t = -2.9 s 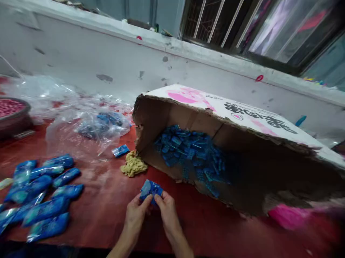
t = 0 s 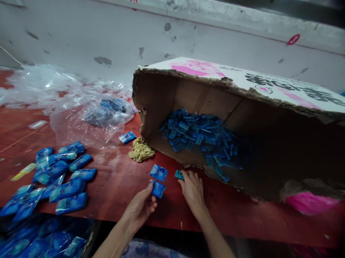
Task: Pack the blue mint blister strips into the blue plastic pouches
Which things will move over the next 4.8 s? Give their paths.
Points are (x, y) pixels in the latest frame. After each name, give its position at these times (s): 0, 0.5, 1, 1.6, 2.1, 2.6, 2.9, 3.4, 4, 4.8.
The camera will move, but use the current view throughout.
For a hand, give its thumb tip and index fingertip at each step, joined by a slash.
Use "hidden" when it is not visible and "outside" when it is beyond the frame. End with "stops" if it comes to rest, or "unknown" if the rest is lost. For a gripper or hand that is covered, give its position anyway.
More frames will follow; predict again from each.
blue plastic pouch: (157, 189) (156, 184) (155, 185) (157, 187) (159, 191) (161, 194) (161, 194) (98, 166) (107, 165) (107, 165)
blue mint blister strip: (180, 175) (171, 190) (170, 191) (169, 194) (163, 196) (163, 198) (164, 196) hidden hidden hidden
left hand: (154, 185)/(153, 191) (152, 181)/(154, 186) (152, 181)/(154, 188) (154, 181)/(155, 184) (155, 185)/(159, 183) (160, 193)/(167, 185) (163, 192)/(168, 190) (83, 179)/(104, 168) (151, 180)/(149, 180) (160, 180)/(157, 179)
right hand: (182, 179)/(181, 173) (170, 195)/(168, 185) (169, 197)/(168, 186) (167, 198)/(166, 188) (166, 198)/(165, 184) (171, 209)/(168, 177) (169, 203)/(166, 180) (164, 176)/(164, 172) (168, 174)/(164, 177) (166, 181)/(162, 186)

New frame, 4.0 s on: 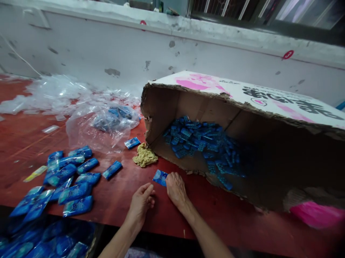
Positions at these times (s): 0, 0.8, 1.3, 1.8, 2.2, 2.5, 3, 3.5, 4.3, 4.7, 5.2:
blue plastic pouch: (161, 178) (161, 180) (163, 183) (168, 190) (168, 192) (165, 192) (163, 191) (165, 192) (164, 194) (164, 197) (165, 199)
blue mint blister strip: hidden hidden hidden hidden (222, 182) (194, 189) (182, 196) (180, 196) (173, 199) (168, 202) (168, 204)
left hand: (155, 185)/(152, 185) (163, 186)/(160, 184) (166, 183)/(163, 189) (171, 189)/(168, 196) (167, 189)/(164, 195) (162, 190)/(161, 193) (160, 189)/(160, 195) (162, 189)/(162, 196) (165, 189)/(165, 193) (163, 192)/(166, 188) (165, 198)/(172, 192)
right hand: (170, 181)/(167, 183) (169, 186)/(165, 192) (167, 185)/(164, 188) (175, 187)/(174, 197) (222, 182)/(224, 178) (194, 193)/(196, 184) (182, 203)/(182, 191) (181, 204)/(180, 192) (171, 205)/(171, 194) (175, 204)/(174, 189) (174, 208)/(173, 188)

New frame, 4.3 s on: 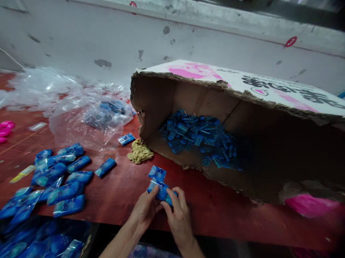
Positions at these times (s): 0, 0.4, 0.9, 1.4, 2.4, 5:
blue plastic pouch: (160, 191) (159, 193) (160, 196) (121, 182) (100, 181) (100, 181)
blue mint blister strip: (168, 196) (163, 198) (162, 201) hidden hidden hidden
blue plastic pouch: hidden hidden hidden (158, 173) (155, 173) (171, 130)
left hand: (160, 185)/(161, 189) (158, 188)/(162, 184) (160, 195)/(167, 189) (112, 181)/(125, 177) (148, 185)/(150, 183) (177, 129)/(175, 128)
right hand: (166, 202)/(166, 190) (170, 200)/(170, 185) (168, 205)/(168, 184) (163, 190)/(160, 180) (160, 175)/(161, 173) unknown

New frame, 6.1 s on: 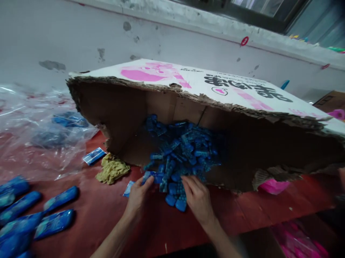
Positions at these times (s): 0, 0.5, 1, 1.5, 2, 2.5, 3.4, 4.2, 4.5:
blue plastic pouch: (153, 178) (131, 221) (130, 224) (127, 225) (126, 225) (123, 228) (127, 229) (129, 229) (126, 227)
blue mint blister strip: hidden (184, 205) (165, 224) (143, 231) (142, 228) (143, 232) (133, 233) (132, 235) hidden
left hand: (154, 176)/(155, 177) (129, 218)/(130, 223) (125, 221)/(127, 228) (123, 220)/(127, 229) (122, 221)/(124, 228) (121, 224)/(127, 225) (127, 223)/(129, 223) (130, 227)/(137, 226) (127, 224)/(134, 220)
right hand: (184, 180)/(178, 175) (181, 203)/(181, 197) (167, 229)/(164, 214) (148, 240)/(142, 222) (149, 239)/(138, 229) (147, 239)/(140, 229) (138, 238)/(138, 219) (135, 245)/(135, 212) (137, 235)/(138, 208)

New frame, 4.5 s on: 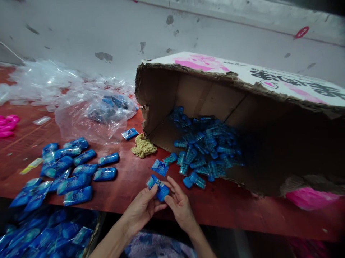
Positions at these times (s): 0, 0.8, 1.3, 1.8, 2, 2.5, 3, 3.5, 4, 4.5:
left hand: (159, 187)/(163, 185) (153, 181)/(153, 181) (160, 186)/(161, 188) (161, 188)/(166, 187) (163, 188)/(167, 186) (164, 191)/(168, 191) (157, 186)/(156, 179) (151, 181)/(153, 180) (158, 188)/(163, 187) (162, 190)/(166, 191)
right hand: (166, 197)/(167, 178) (161, 201)/(166, 186) (163, 200)/(170, 180) (163, 206)/(168, 177) (166, 202)/(169, 177) (165, 201)/(170, 177) (163, 197)/(168, 183) (158, 201)/(165, 184) (158, 211)/(168, 180) (160, 208)/(167, 183)

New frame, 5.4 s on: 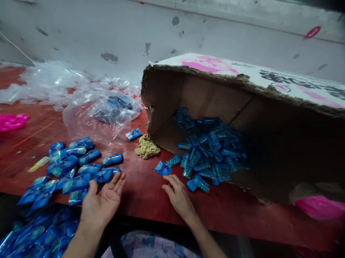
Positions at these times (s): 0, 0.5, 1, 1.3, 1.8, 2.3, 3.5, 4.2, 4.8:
blue plastic pouch: (163, 168) (162, 168) (162, 170) (157, 176) (151, 185) (154, 181) (147, 194) (151, 183) (156, 177)
small stack of blue pouches: (163, 168) (163, 168) (163, 168) (163, 168) (162, 166) (163, 173) (162, 177) (161, 172) (163, 169)
left hand: (100, 180)/(117, 173) (141, 182)/(142, 179) (158, 183)/(154, 181) (162, 177)/(161, 179) (155, 179)/(154, 181) (156, 175)/(156, 177) (151, 187)/(149, 190) (154, 177)/(152, 180) (158, 173)/(158, 178)
right hand: (165, 186)/(162, 178) (168, 171)/(166, 171) (169, 171)/(166, 173) (166, 179)/(162, 175) (166, 166)/(164, 165) (165, 175)/(162, 173) (168, 171)/(167, 166) (165, 169)/(163, 163) (161, 177)/(161, 183)

